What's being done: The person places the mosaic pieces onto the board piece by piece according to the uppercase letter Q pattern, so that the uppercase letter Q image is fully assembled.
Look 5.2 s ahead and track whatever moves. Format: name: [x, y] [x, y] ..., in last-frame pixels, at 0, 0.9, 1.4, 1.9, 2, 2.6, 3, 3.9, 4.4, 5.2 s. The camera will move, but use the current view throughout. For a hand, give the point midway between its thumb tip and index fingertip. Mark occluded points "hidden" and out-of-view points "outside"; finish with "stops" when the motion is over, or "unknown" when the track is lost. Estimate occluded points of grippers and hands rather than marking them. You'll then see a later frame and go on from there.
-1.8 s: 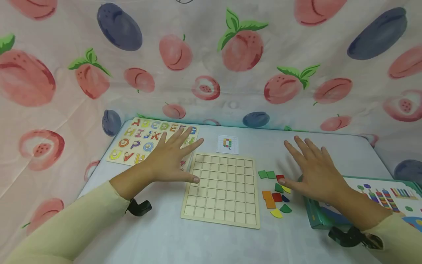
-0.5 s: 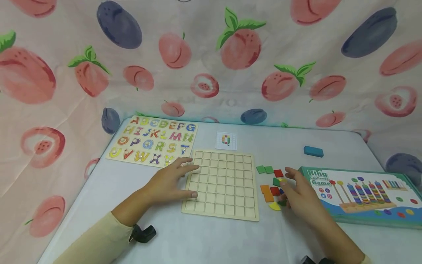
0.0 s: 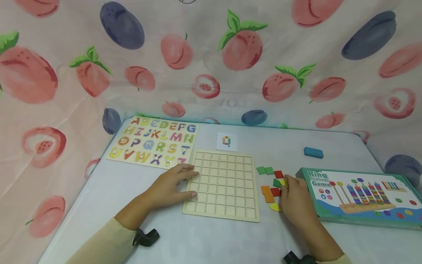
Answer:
yellow quarter-circle mosaic piece: [284, 183] [280, 188] [275, 188] [262, 175] [258, 173] [247, 166] [243, 166] [218, 161] [214, 162] [214, 164]
right hand: [284, 181] [278, 187] [277, 180] [264, 167] [261, 165] [248, 159] [242, 162] [220, 157] [216, 158] [216, 163]

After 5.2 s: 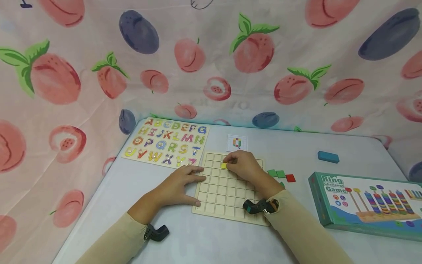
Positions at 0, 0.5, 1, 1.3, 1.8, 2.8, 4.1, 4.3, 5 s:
right hand: [226, 164] [225, 164] [225, 165] [226, 165] [251, 165] [289, 210] [282, 201] stops

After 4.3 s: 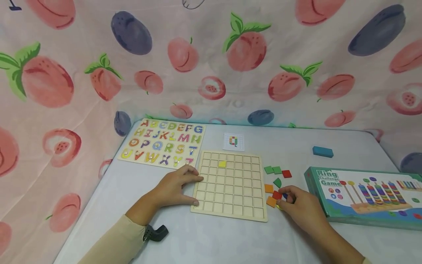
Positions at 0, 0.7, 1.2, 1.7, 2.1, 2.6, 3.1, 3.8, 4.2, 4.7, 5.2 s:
red square mosaic piece: [277, 195] [278, 195] [276, 188] [257, 173] [239, 166] [231, 164] stops
right hand: [279, 197] [279, 195] [278, 184] [259, 169] [241, 162] [233, 161] [232, 163] [235, 163] [250, 172] [272, 194] [287, 206]

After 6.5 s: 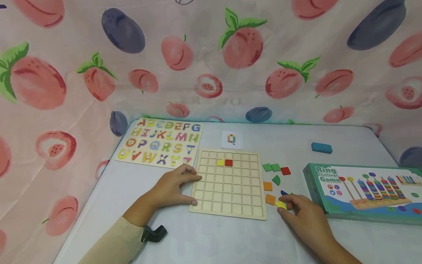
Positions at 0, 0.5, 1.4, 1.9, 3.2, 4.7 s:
yellow quarter-circle mosaic piece: [281, 205] [284, 208] [280, 190] [272, 183] [252, 171] [237, 163]
right hand: [280, 205] [282, 209] [276, 189] [270, 182] [252, 167] [237, 160]

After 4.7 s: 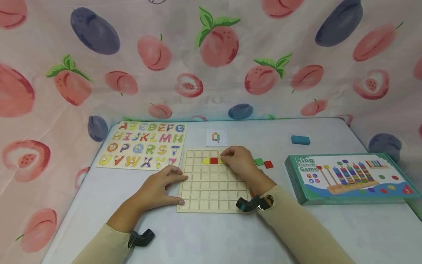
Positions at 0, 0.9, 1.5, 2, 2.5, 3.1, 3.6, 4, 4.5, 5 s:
green square mosaic piece: [259, 162] [259, 162] [259, 162] [259, 162] [259, 162] [260, 161] [259, 162] [260, 162] [254, 161] [239, 162]
right hand: [222, 158] [221, 159] [224, 156] [236, 156] [257, 157] [259, 160] [258, 162] [260, 161] [257, 157] [241, 159]

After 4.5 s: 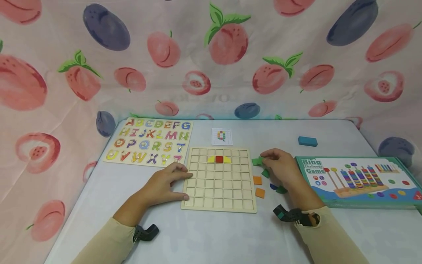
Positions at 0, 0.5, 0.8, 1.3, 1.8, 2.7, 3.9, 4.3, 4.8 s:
green square mosaic piece: [260, 161] [244, 161] [234, 164] [226, 167] stops
right hand: [263, 157] [247, 158] [235, 160] [228, 163] [228, 165] [233, 165] [258, 160] [257, 163] [254, 162]

